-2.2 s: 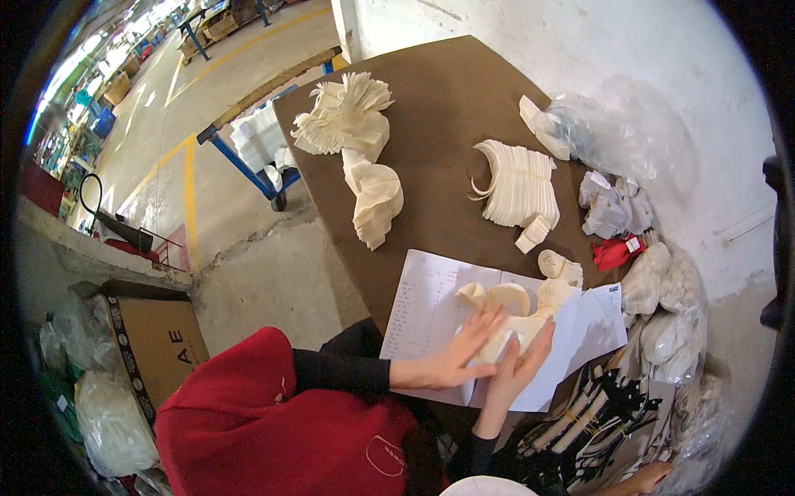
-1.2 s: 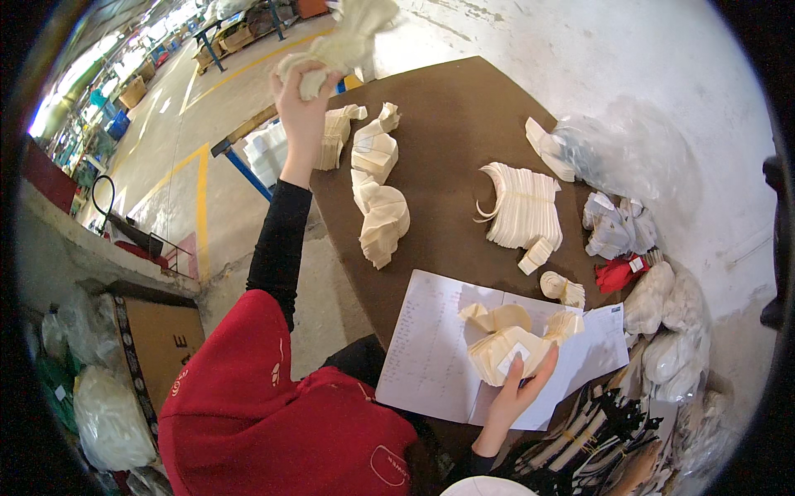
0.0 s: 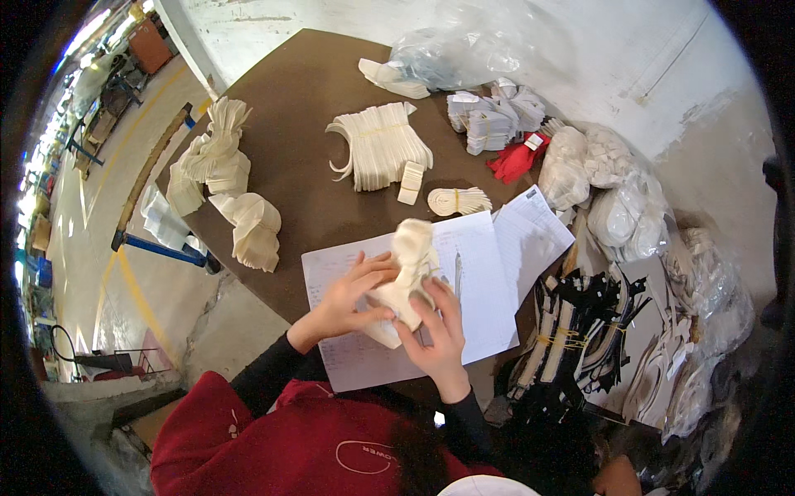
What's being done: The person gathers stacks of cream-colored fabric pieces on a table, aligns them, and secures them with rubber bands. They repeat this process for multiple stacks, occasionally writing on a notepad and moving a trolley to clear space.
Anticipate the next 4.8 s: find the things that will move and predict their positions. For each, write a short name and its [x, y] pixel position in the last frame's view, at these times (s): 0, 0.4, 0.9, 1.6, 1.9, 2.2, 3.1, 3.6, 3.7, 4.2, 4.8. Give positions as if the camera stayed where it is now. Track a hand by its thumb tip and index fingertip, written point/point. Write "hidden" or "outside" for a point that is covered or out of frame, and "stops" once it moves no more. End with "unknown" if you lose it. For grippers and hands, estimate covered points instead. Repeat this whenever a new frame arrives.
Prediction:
labeled bottle-shaped cream fabric stack: [405, 280] [397, 259] [396, 270] [365, 276] [337, 277] [318, 263] [360, 260] [377, 255] [375, 255] [400, 268] [406, 259]
left hand: [390, 312]/[394, 272] [380, 280]/[376, 246] [396, 300]/[383, 253] [350, 299]/[364, 253] [307, 254]/[354, 240] [288, 240]/[327, 228] [383, 289]/[375, 241] [388, 287]/[391, 242] [384, 284]/[389, 239] [417, 300]/[401, 253] [401, 177]/[387, 134]
right hand: [398, 320]/[413, 296] [434, 296]/[445, 273] [441, 299]/[439, 270] [403, 322]/[415, 277] [375, 330]/[380, 287] [390, 318]/[390, 290] [395, 306]/[405, 276] [408, 294]/[418, 273] [407, 294]/[417, 272] [403, 314]/[441, 271] [495, 254]/[496, 238]

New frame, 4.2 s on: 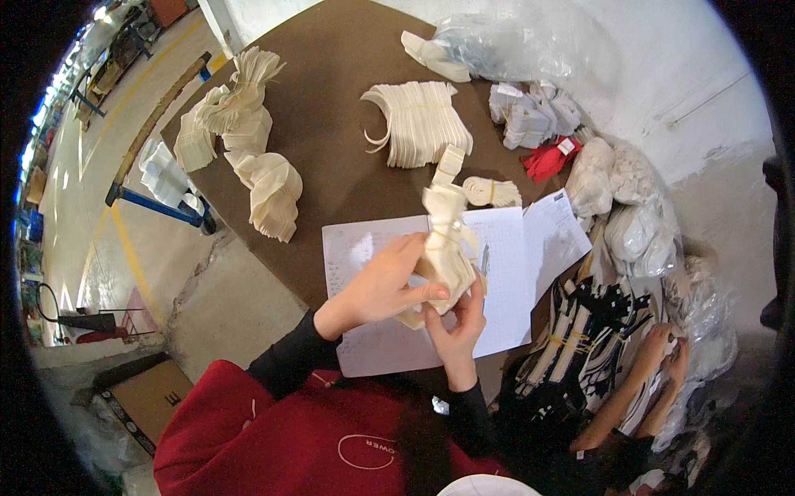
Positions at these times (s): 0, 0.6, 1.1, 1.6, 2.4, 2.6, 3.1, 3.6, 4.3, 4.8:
wide banded cream fabric stack: [420, 123] [422, 117] [398, 93] stops
small folded cream fabric bundle: [450, 164] [450, 164] [450, 164] [451, 163] [435, 136] stops
rolled bundle of cream strips: [491, 192] [491, 192] [491, 192] [530, 179] [453, 164] [457, 165] [459, 170] [473, 180] stops
left hand: [446, 293]/[432, 242] [433, 163]/[427, 117] [382, 131]/[369, 104] [442, 183]/[457, 158] [443, 171]/[477, 172] [450, 167]/[480, 165] [437, 166]/[478, 170] [456, 197]/[485, 184] [464, 201]/[487, 188] [467, 205]/[486, 188]
right hand: [425, 305]/[468, 265] [532, 257]/[536, 242] [523, 205]/[530, 171] [520, 189]/[535, 181] [473, 180]/[480, 152] [479, 191]/[482, 170] [486, 185]/[494, 161] [477, 189]/[493, 156] stops

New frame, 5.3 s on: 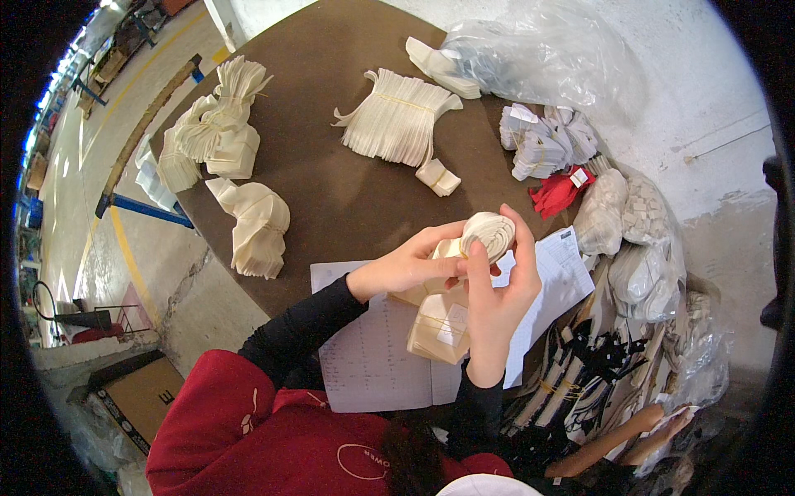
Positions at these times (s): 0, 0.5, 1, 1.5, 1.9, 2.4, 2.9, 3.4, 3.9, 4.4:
labeled bottle-shaped cream fabric stack: [442, 325] [442, 325] [458, 309] [471, 278] [460, 262] [451, 262] stops
rolled bundle of cream strips: [482, 241] [536, 245] [537, 250] [537, 257] [537, 264] stops
left hand: [469, 265]/[492, 234] [470, 295]/[490, 221] [457, 308]/[471, 270] [464, 264]/[488, 236] [467, 248]/[479, 220] [461, 248]/[472, 229] [460, 260]/[473, 233] [454, 260]/[467, 236] [452, 249]/[462, 232] [452, 247]/[464, 229]
right hand: [469, 245]/[504, 209] [531, 232]/[551, 221] [512, 252]/[532, 244] [508, 237]/[525, 197] [483, 228]/[496, 199] [477, 258]/[481, 221] [465, 282]/[470, 232] [465, 285]/[468, 235] [474, 255]/[476, 224] [481, 246]/[483, 227]

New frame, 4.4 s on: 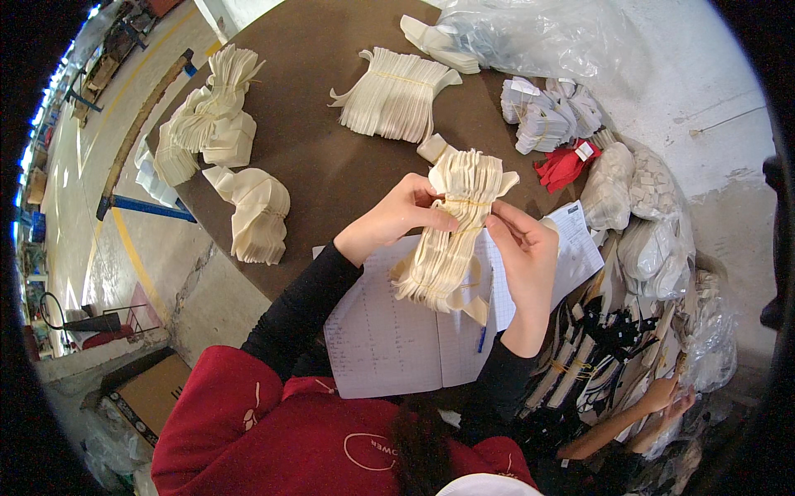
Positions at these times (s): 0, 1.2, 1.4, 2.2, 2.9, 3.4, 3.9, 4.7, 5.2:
left hand: [457, 223]/[468, 204] [463, 227]/[469, 215] [465, 226]/[473, 215] [462, 226]/[468, 216] [449, 231]/[466, 209] [443, 246]/[464, 218] [440, 246]/[465, 226] stops
right hand: [487, 221]/[489, 202] [485, 219]/[489, 206] [484, 218]/[487, 203] [480, 217]/[486, 208] [461, 238]/[477, 194] [455, 252]/[476, 204] [452, 252]/[473, 205] [447, 251]/[470, 217] [444, 250]/[467, 210]

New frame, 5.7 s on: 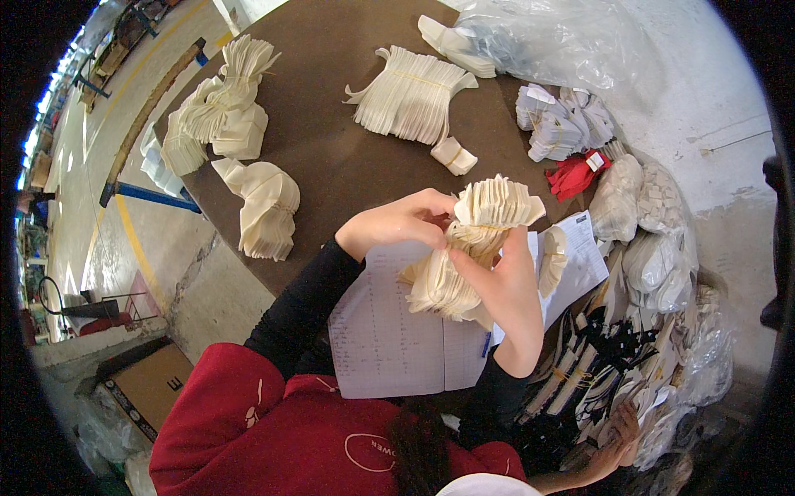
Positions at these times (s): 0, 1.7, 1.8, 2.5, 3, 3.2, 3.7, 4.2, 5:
labeled bottle-shaped cream fabric stack: [470, 248] [570, 276] [570, 276] [570, 276] [551, 289] [532, 273] [448, 267] [436, 310] [442, 308]
rolled bundle of cream strips: [553, 257] [553, 257] [553, 257] [553, 257] [553, 257] [553, 257] [553, 257] [523, 246] [568, 278]
thin bundle of curved cream pieces: hidden [482, 235] [484, 235] [565, 238] [552, 240] [517, 235] [421, 238] [426, 255] [435, 295]
left hand: [444, 250]/[479, 232] [472, 242]/[479, 237] [471, 239]/[482, 233] [468, 219]/[486, 195] [484, 284]/[495, 270] [494, 278]/[504, 258] [424, 284]/[412, 251] [432, 285]/[407, 270] [419, 307]/[418, 276]
right hand: [453, 251]/[482, 212] [490, 272]/[498, 225] [487, 274]/[499, 222] [577, 257]/[575, 251] [550, 261]/[561, 240] [508, 272]/[540, 231] [437, 322]/[466, 264] [511, 234]/[536, 206] [547, 281]/[565, 243]

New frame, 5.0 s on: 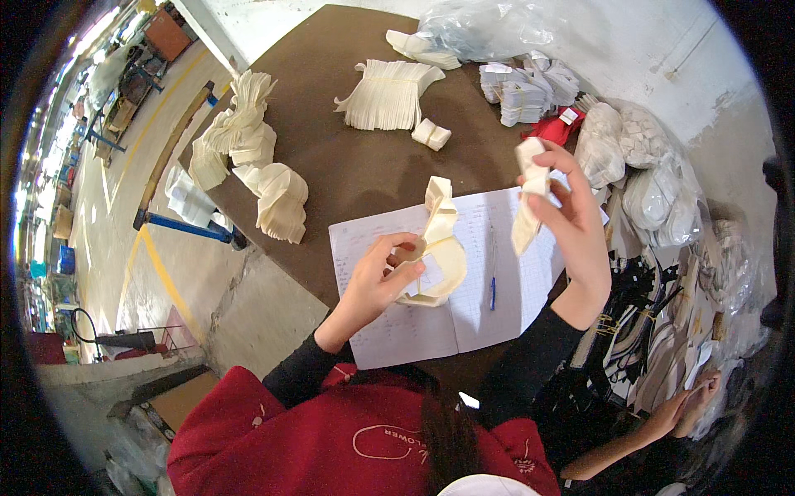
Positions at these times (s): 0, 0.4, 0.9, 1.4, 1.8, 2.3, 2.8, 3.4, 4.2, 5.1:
labeled bottle-shaped cream fabric stack: [435, 260] [428, 261] [427, 262] [423, 259] [423, 258] [412, 258] [392, 257] [366, 249] [351, 262] [395, 287]
rolled bundle of cream strips: [530, 192] [423, 266] [453, 265] [444, 260] [428, 272] [396, 278] [356, 264] [336, 251] hidden [348, 289]
thin bundle of curved cream pieces: [431, 255] [424, 267] [416, 281] [413, 281] hidden hidden hidden hidden hidden hidden
open notebook with pink cover: [445, 280] [445, 280] [445, 280] [445, 280] [445, 280] [445, 280] [445, 280] [447, 286] [408, 271] [454, 269]
blue ballpoint pen: [492, 270] [492, 270] [492, 270] [492, 270] [492, 270] [492, 270] [492, 270] [473, 277] hidden hidden
yellow rubber band: hidden hidden hidden hidden hidden hidden hidden hidden [504, 267] [505, 294]
left hand: [418, 268]/[413, 241] [407, 273]/[409, 249] [409, 264]/[411, 245] [408, 265]/[413, 247] [426, 279]/[429, 255] [388, 307]/[410, 244] [319, 263]/[375, 220] [309, 248]/[345, 224] [320, 262]/[348, 234] [361, 281]/[385, 248]
right hand: [520, 207]/[526, 169] [417, 270]/[418, 231] [451, 292]/[479, 250] [443, 272]/[473, 242] [437, 279]/[459, 247] [404, 295]/[452, 249] [439, 290]/[474, 254] [495, 317]/[518, 289] [505, 277]/[513, 274] [507, 301]/[516, 283]

